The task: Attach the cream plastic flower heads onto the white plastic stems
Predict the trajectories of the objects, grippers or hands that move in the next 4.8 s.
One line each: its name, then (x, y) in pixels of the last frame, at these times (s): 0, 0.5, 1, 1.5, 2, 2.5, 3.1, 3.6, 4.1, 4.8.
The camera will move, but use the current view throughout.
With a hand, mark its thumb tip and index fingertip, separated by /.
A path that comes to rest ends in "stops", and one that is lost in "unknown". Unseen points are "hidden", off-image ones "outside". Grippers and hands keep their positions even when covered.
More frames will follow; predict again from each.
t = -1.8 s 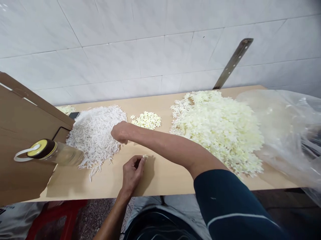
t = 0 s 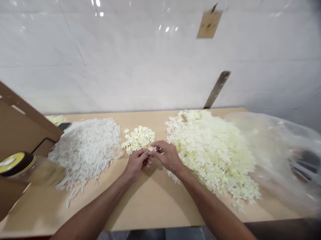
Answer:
left hand: (151, 152)/(152, 154) (147, 149)/(150, 155) (146, 150)/(146, 156) (148, 151)/(150, 157) (150, 154)/(150, 157) (148, 152)/(148, 157) (149, 152)/(151, 157) (150, 152)/(151, 157) (152, 155)/(150, 161) (148, 151)/(150, 158)
right hand: (152, 151)/(151, 147) (151, 152)/(147, 149) (147, 153)/(146, 150) (151, 153)/(147, 152) (150, 151)/(150, 151) (149, 154)/(147, 151) (155, 154)/(156, 158) (153, 158)/(148, 150) (154, 159)/(148, 147) (153, 153)/(152, 154)

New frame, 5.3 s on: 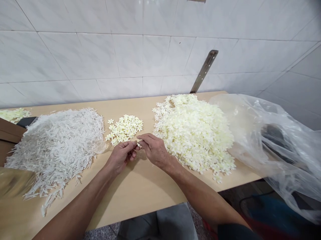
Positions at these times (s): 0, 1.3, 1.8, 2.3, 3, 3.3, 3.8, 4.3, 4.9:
left hand: (136, 141)/(137, 146) (135, 140)/(138, 140) (136, 141)/(138, 146) (131, 136)/(134, 143) (136, 140)/(139, 148) (134, 139)/(138, 147) (134, 140)/(138, 147) (138, 143)/(139, 147) (137, 142)/(137, 147)
right hand: (141, 141)/(136, 139) (141, 142)/(136, 134) (139, 144)/(133, 132) (139, 140)/(137, 137) (137, 144)/(139, 146) (137, 141)/(137, 144) (138, 139)/(139, 142) (139, 136)/(142, 142) (139, 135)/(144, 143)

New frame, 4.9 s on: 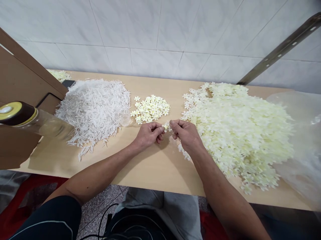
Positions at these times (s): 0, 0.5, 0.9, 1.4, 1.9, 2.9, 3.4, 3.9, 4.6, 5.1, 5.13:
white plastic stem: hidden hidden (169, 127) (172, 124) (174, 124) (177, 122) (174, 122) hidden hidden hidden hidden
cream plastic flower head: (169, 125) (176, 118) (173, 123) (169, 128) (168, 129) hidden hidden hidden hidden hidden hidden
left hand: (166, 127)/(164, 132) (165, 128)/(164, 130) (160, 127)/(158, 126) (160, 129)/(164, 122) (161, 130)/(165, 125) (167, 127)/(167, 127) (167, 127)/(164, 131) (168, 129)/(164, 132) (169, 129)/(165, 132) (161, 127)/(167, 124) (161, 126)/(167, 125)
right hand: (171, 120)/(173, 129) (179, 116)/(179, 119) (176, 121)/(175, 122) (171, 127)/(172, 122) (170, 126)/(173, 125) (169, 123)/(171, 122) (170, 123)/(172, 122) (189, 123)/(190, 120) (171, 129)/(172, 133) (184, 121)/(183, 121) (180, 123)/(180, 121)

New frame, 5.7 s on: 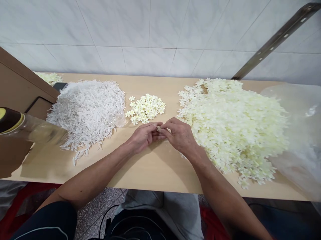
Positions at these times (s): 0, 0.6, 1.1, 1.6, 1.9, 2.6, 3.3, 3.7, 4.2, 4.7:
cream plastic flower head: hidden hidden hidden hidden hidden hidden (165, 124) (179, 113) (176, 115) hidden
left hand: (157, 125)/(163, 124) (161, 126)/(164, 126) (158, 122)/(159, 126) (158, 122)/(159, 128) (158, 122)/(158, 127) (159, 123)/(158, 129) stops
right hand: (162, 128)/(161, 130) (163, 126)/(161, 129) (162, 124)/(161, 124) (161, 125)/(160, 126) (161, 124)/(160, 126) (163, 123)/(162, 126) (166, 118)/(166, 124) (183, 110)/(181, 116) (180, 113)/(179, 119) (163, 128)/(161, 123)

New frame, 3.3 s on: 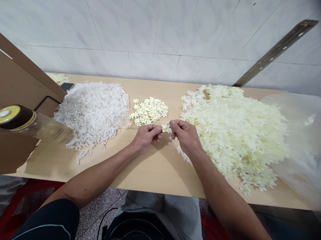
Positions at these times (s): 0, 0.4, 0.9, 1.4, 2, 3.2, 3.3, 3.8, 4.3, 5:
cream plastic flower head: (169, 127) (183, 117) (180, 119) hidden hidden hidden hidden hidden hidden hidden
right hand: (170, 121)/(169, 127) (187, 114)/(184, 120) (184, 117)/(183, 122) (166, 131)/(165, 126) (166, 129)/(163, 130) (186, 115)/(184, 118) (186, 116)/(185, 119) (186, 132)/(184, 128) (167, 132)/(165, 132) (166, 129)/(165, 130)

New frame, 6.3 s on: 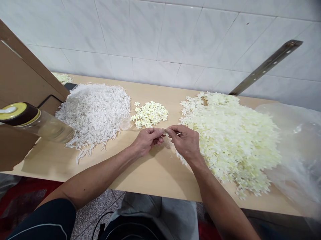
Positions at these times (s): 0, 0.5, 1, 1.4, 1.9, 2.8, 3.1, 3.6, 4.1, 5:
stack of cream plastic flower heads: (166, 132) (163, 131) (164, 130) (165, 131) (164, 134) (163, 132) (163, 130) (163, 131) (164, 131) (161, 127)
cream plastic flower head: hidden (167, 130) (183, 122) (184, 135) hidden hidden hidden hidden hidden hidden
right hand: (167, 129)/(167, 132) (172, 123)/(171, 128) (186, 122)/(186, 127) (186, 133)/(185, 133) (165, 135)/(164, 133) (166, 130)/(165, 133) (164, 130)/(164, 130) (166, 128)/(166, 132) (166, 128)/(166, 131) (178, 122)/(179, 126)

